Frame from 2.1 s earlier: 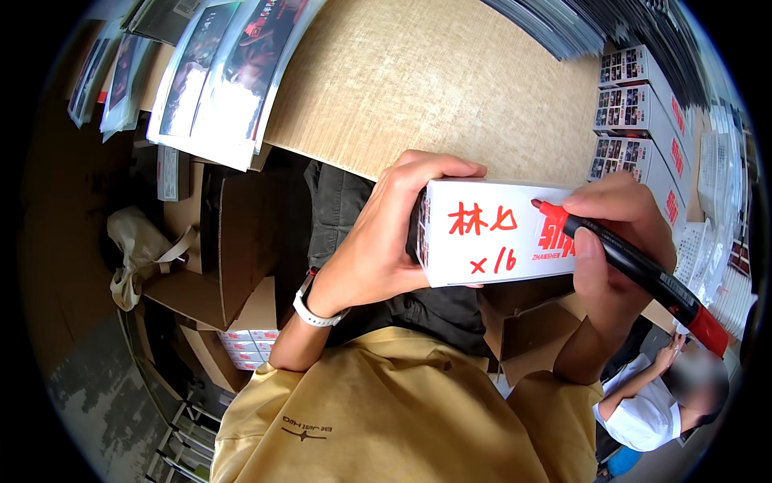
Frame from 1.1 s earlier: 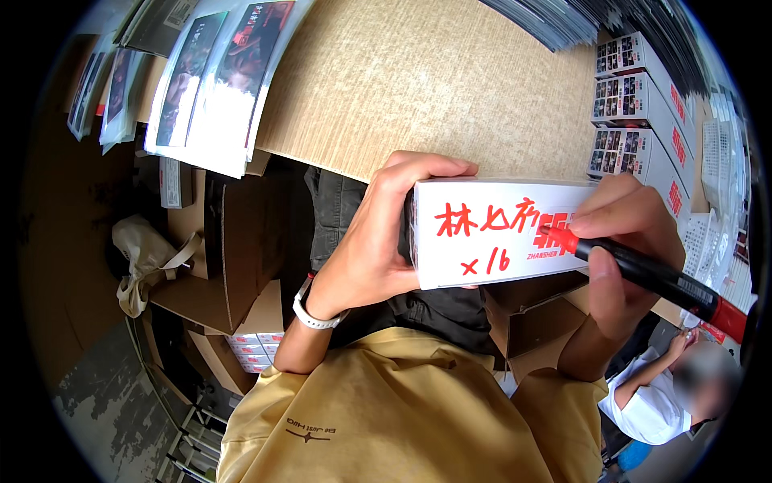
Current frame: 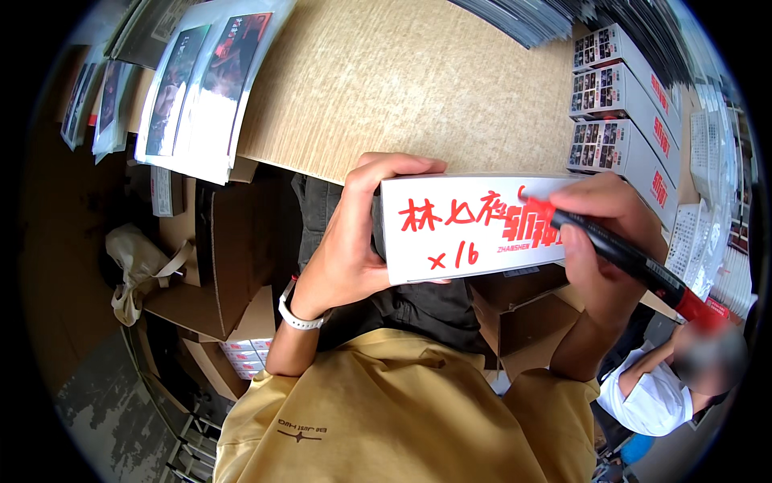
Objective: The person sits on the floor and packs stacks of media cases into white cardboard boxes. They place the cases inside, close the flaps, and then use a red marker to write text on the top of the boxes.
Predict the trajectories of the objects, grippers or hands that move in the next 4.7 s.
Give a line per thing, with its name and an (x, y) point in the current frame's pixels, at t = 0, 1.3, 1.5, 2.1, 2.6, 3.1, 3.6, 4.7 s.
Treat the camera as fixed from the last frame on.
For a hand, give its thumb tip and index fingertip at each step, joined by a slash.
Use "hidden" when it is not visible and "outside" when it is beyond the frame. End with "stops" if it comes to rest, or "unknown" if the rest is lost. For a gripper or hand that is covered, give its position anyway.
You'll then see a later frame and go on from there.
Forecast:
red marker with black barrel: (627, 257) (660, 246) (650, 240) (655, 246) (662, 239) (673, 236) (671, 235) (686, 293)
white cardboard box with long red inscription: (489, 227) (493, 222) (493, 221) (489, 220) (490, 219) (491, 213) (492, 213) (502, 142)
left hand: (450, 276)/(420, 163) (451, 277)/(415, 158) (450, 280)/(416, 158) (450, 279)/(415, 156) (450, 278)/(415, 155) (450, 279)/(413, 152) (447, 281)/(408, 150) (437, 211)/(372, 74)
right hand: (568, 221)/(569, 198) (598, 217)/(600, 192) (596, 207)/(600, 182) (594, 214)/(597, 196) (606, 211)/(608, 197) (609, 203)/(612, 189) (609, 198)/(617, 188) (681, 249)/(683, 223)

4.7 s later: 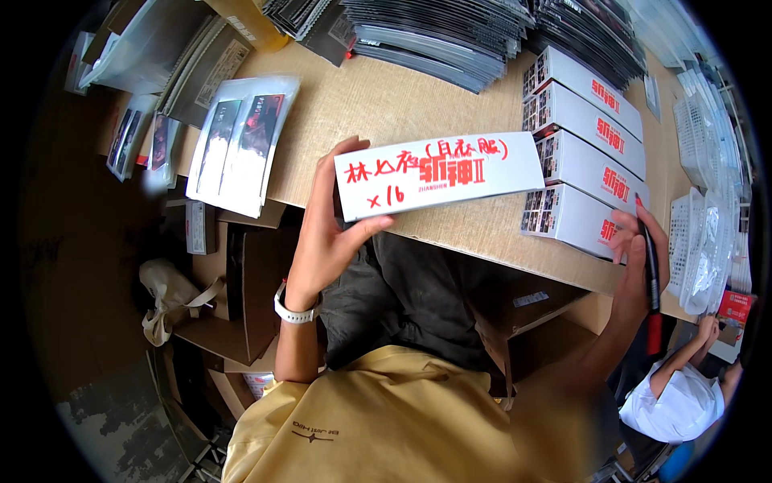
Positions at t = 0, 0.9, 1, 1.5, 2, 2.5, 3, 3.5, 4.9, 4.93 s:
red marker with black barrel: (651, 275) (614, 320) (612, 325) (655, 293) (633, 258) (639, 257) (643, 259) (637, 292) (646, 187) (642, 183)
white cardboard box with long red inscription: (439, 174) (444, 151) stops
white cardboard box with red logo: (581, 221) (585, 266) (585, 267) (590, 256) (595, 252) (603, 249) stops
left hand: (396, 223)/(351, 141) (537, 294)/(543, 222) (543, 297)/(554, 226) (540, 275)/(544, 210) (542, 269)/(547, 205) (540, 269)/(548, 204) (540, 270)/(546, 203) (547, 277)/(554, 208) (549, 265)/(553, 191) (550, 264)/(555, 192)
right hand: (635, 234)/(635, 211) (600, 293)/(616, 291) (601, 296)/(616, 293) (630, 272)/(622, 250) (595, 234)/(596, 232) (602, 232)/(604, 233) (602, 236)/(604, 240) (599, 270)/(599, 268) (610, 164)/(603, 161) (607, 163)/(600, 161)

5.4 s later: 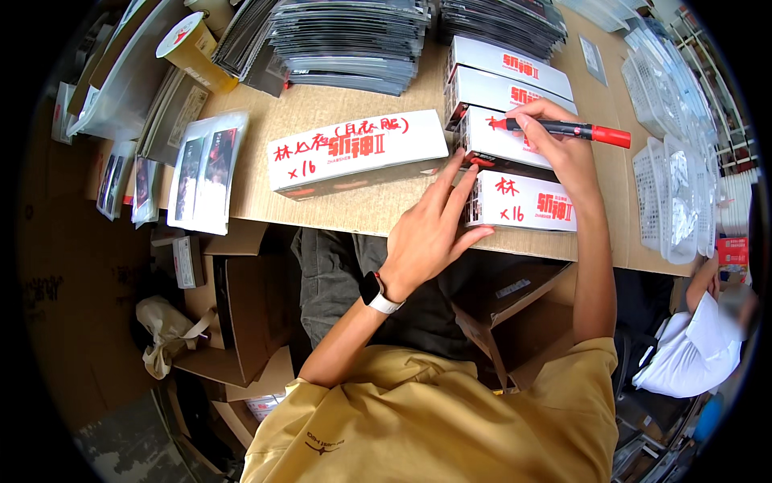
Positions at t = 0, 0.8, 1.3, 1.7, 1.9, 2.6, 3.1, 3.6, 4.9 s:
red marker with black barrel: (563, 128) (578, 126) (574, 141) (577, 135) (581, 139) (544, 61) (549, 63) (549, 64) (575, 62)
right hand: (520, 119)/(513, 121) (533, 117)/(529, 125) (526, 138)/(522, 139) (532, 132)/(531, 139) (539, 131)/(534, 138) (496, 65)/(495, 69) (503, 66)/(501, 72) (503, 68)/(504, 74) (528, 48)/(519, 48)

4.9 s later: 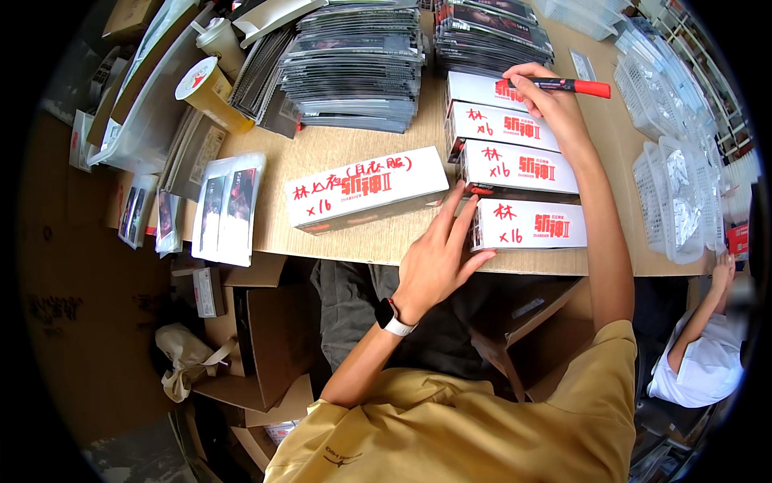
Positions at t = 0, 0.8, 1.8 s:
red marker with black barrel: (556, 85) (547, 104) (567, 152)
right hand: (512, 79)/(504, 79) (505, 117)/(500, 117) (523, 167)/(519, 164)

